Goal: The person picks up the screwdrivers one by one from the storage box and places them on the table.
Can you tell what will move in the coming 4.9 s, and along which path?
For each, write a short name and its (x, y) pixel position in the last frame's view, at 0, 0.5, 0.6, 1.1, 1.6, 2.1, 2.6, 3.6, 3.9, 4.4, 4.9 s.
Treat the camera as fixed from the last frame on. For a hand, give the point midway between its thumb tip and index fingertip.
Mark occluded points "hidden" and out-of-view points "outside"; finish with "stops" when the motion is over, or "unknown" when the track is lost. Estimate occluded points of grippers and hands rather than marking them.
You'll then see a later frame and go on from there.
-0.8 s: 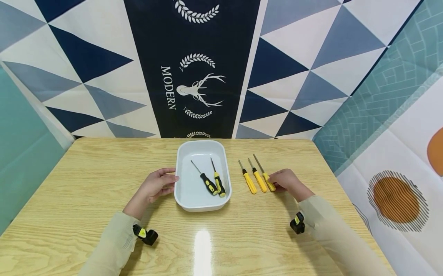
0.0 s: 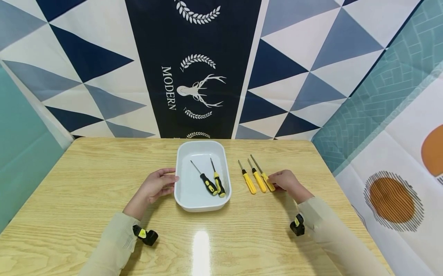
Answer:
right hand: (275, 180) (275, 179) (275, 179) (275, 175) (267, 174) (255, 172) (243, 172) (234, 173) stops

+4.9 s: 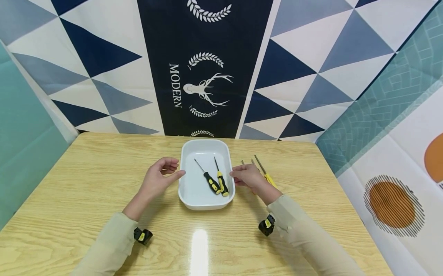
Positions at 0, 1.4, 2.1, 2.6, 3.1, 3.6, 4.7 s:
left hand: (188, 166) (209, 166) (214, 173) (215, 178) (216, 180) stops

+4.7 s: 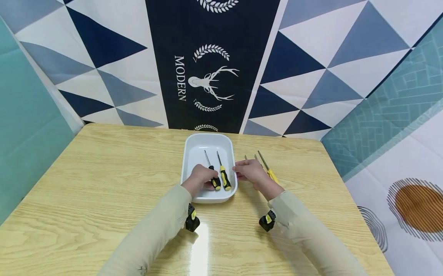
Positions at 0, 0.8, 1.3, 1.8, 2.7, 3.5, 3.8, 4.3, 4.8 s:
black-handled screwdriver with yellow end: (212, 170) (208, 160) (205, 157) (199, 157) (189, 157) (179, 158) (175, 160) (171, 162) (165, 164)
left hand: (219, 176) (216, 167) (211, 163) (205, 163) (193, 163) (184, 164) (181, 165) (176, 167) (170, 168)

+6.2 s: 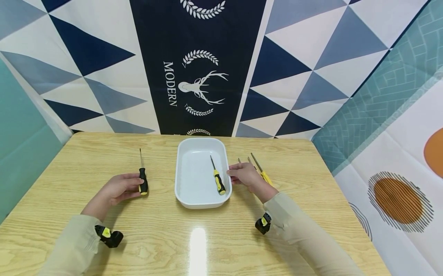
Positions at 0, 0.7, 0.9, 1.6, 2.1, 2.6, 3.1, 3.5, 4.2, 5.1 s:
black-handled screwdriver with yellow end: (143, 174) (132, 176) (132, 177) (131, 178) stops
left hand: (149, 178) (141, 181) (141, 181) (141, 182) (140, 182) (135, 176) (134, 169) (136, 168) (145, 164) (150, 165)

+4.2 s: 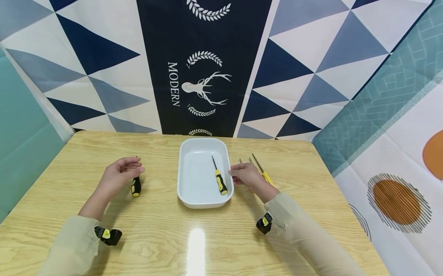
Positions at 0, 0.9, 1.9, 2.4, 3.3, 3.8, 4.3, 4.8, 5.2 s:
left hand: (148, 163) (153, 164) (164, 166) (172, 167) (188, 166) (196, 166) (204, 167) (213, 167) (215, 166)

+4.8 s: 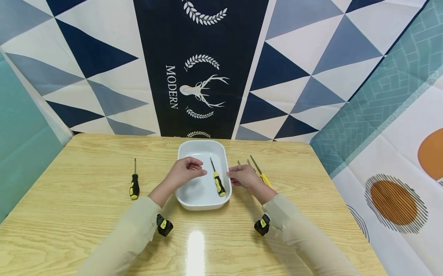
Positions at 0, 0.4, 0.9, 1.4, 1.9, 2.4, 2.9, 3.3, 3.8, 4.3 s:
left hand: (211, 168) (213, 168) (218, 171) (224, 175) (224, 177) (225, 177) stops

